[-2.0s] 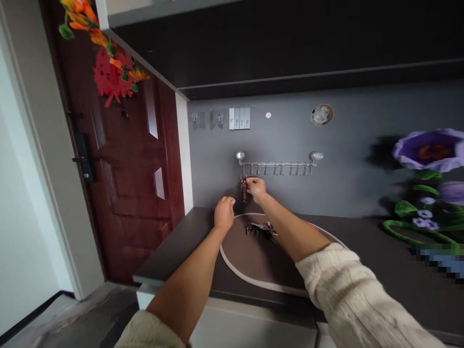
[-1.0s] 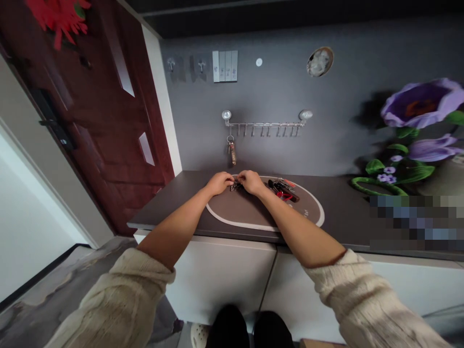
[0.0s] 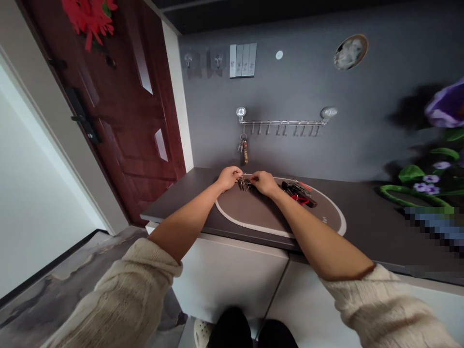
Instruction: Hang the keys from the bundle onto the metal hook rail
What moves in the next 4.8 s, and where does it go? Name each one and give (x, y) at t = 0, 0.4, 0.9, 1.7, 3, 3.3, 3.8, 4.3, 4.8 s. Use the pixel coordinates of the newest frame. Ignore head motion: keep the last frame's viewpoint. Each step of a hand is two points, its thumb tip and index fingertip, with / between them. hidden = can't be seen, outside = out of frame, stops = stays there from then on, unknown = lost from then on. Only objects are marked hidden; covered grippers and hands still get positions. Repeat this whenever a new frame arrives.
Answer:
bunch of silver keys: (244, 183) (243, 179) (246, 177) (253, 162) (251, 144) stops
left hand: (242, 173)/(243, 176) (243, 169)/(243, 170) (245, 167)/(245, 169) (244, 169)/(244, 171) (244, 172)/(244, 176) (243, 174)/(244, 177) (246, 168)/(248, 168) (249, 186)/(249, 186) (247, 181)/(249, 184)
right hand: (251, 181)/(249, 181) (249, 175)/(247, 175) (248, 171)/(247, 172) (258, 156)/(257, 159) (256, 139)/(254, 138) (257, 140)/(256, 139) (260, 164)/(258, 163) (259, 184)/(256, 184) (258, 186)/(255, 185)

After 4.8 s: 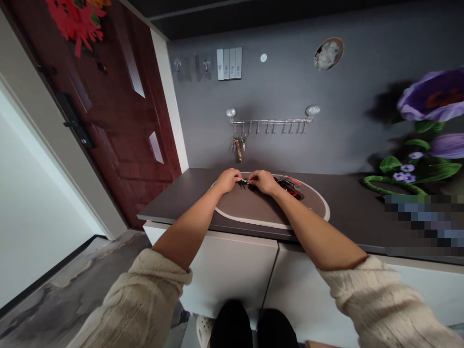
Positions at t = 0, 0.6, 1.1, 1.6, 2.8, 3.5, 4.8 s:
small black-headed keys on ring: (244, 184) (243, 177) (245, 173) (248, 170) (250, 138) stops
left hand: (240, 179)/(242, 181) (240, 171)/(242, 173) (244, 168)/(244, 171) (246, 166)/(246, 167) (239, 169)/(240, 170) (240, 171)/(242, 172) (244, 176)/(247, 177)
right hand: (251, 182)/(248, 182) (247, 175)/(246, 176) (248, 171)/(248, 172) (251, 167)/(252, 169) (253, 134)/(252, 134) (256, 139)/(254, 140) (254, 172)/(253, 173)

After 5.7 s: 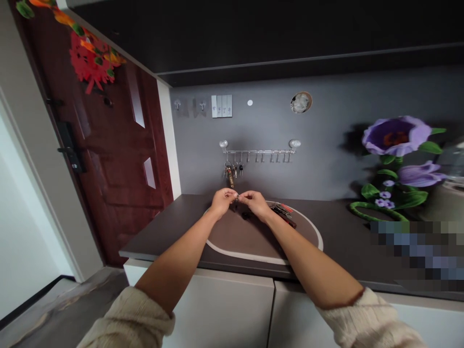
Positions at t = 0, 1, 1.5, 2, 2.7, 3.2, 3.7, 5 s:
silver key on ring: (237, 200) (248, 179) (250, 167) stops
bunch of black-headed keys: (246, 216) (246, 216) (246, 216) (246, 216) (246, 216) (246, 216) (246, 214) (244, 204)
left hand: (238, 194)/(237, 194) (237, 198)/(239, 199) (237, 199)/(239, 201) (236, 199)/(238, 201) (237, 199)/(240, 202) (247, 211)/(245, 212) (246, 212)/(245, 214) (245, 198)/(244, 198)
right hand: (239, 198)/(239, 199) (252, 174)/(251, 176) (253, 161)/(251, 162) (250, 162)/(248, 164) unknown

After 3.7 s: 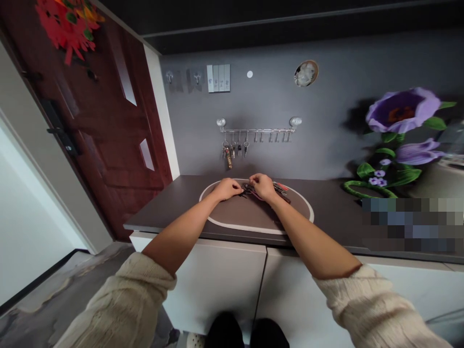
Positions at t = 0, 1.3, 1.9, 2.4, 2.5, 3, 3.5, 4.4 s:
bunch of black-headed keys: (244, 192) (242, 183) (249, 174) (258, 147) stops
left hand: (244, 190)/(243, 192) (243, 177)/(242, 177) (242, 180)/(242, 180) (243, 183)/(244, 185) (243, 183)/(244, 185) (243, 183)/(244, 186) (243, 183)/(243, 185) (248, 187)/(245, 189)
right hand: (252, 181)/(249, 181) (244, 179)/(245, 181) (252, 169)/(252, 172) (262, 143)/(259, 144) (261, 142)/(259, 143) (260, 143)/(257, 144) (260, 147)/(257, 147) (255, 175)/(253, 175)

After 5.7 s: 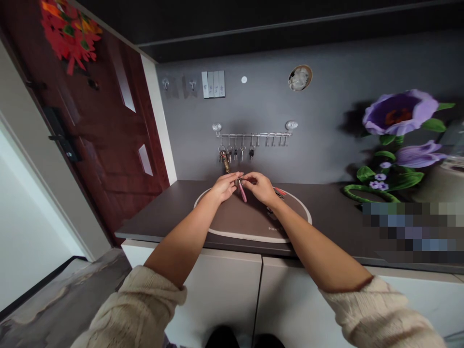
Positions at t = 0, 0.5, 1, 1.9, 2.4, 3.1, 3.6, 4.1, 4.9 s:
key with pink loop strap: (241, 189) (249, 187) (255, 181) (263, 157) (262, 156) (262, 159) stops
left hand: (240, 174)/(241, 174) (243, 175)/(248, 171) (241, 172)/(243, 167) (247, 182)/(247, 186) (245, 181)/(247, 185) (246, 182)/(247, 186) (247, 185)/(247, 187) (249, 193)/(250, 192) (265, 198)/(268, 197)
right hand: (244, 182)/(243, 180) (247, 176)/(247, 177) (255, 171)/(252, 172) (264, 148)/(263, 150) (262, 148)/(260, 148) (262, 151)/(260, 153) (261, 155)/(260, 156) (263, 167)/(262, 164) (274, 186)/(273, 183)

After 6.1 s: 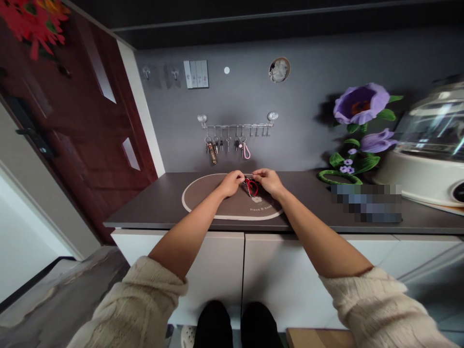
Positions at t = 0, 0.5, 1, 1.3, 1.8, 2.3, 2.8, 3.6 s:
keys with red strap: (251, 187) (246, 181) (245, 177) (246, 176) (248, 173) (255, 156) (254, 140) (252, 144)
left hand: (243, 179)/(244, 181) (240, 174)/(242, 175) (242, 170)/(242, 171) (245, 169)/(244, 171) (242, 166)/(242, 168) (240, 159)/(241, 161) (238, 166)/(239, 169) (240, 166)/(241, 169)
right hand: (253, 177)/(252, 174) (249, 175)/(248, 174) (249, 172)/(246, 172) (250, 171)/(247, 172) (252, 165)/(251, 169) (257, 150)/(257, 152) (257, 136)/(256, 137) (255, 138)/(253, 140)

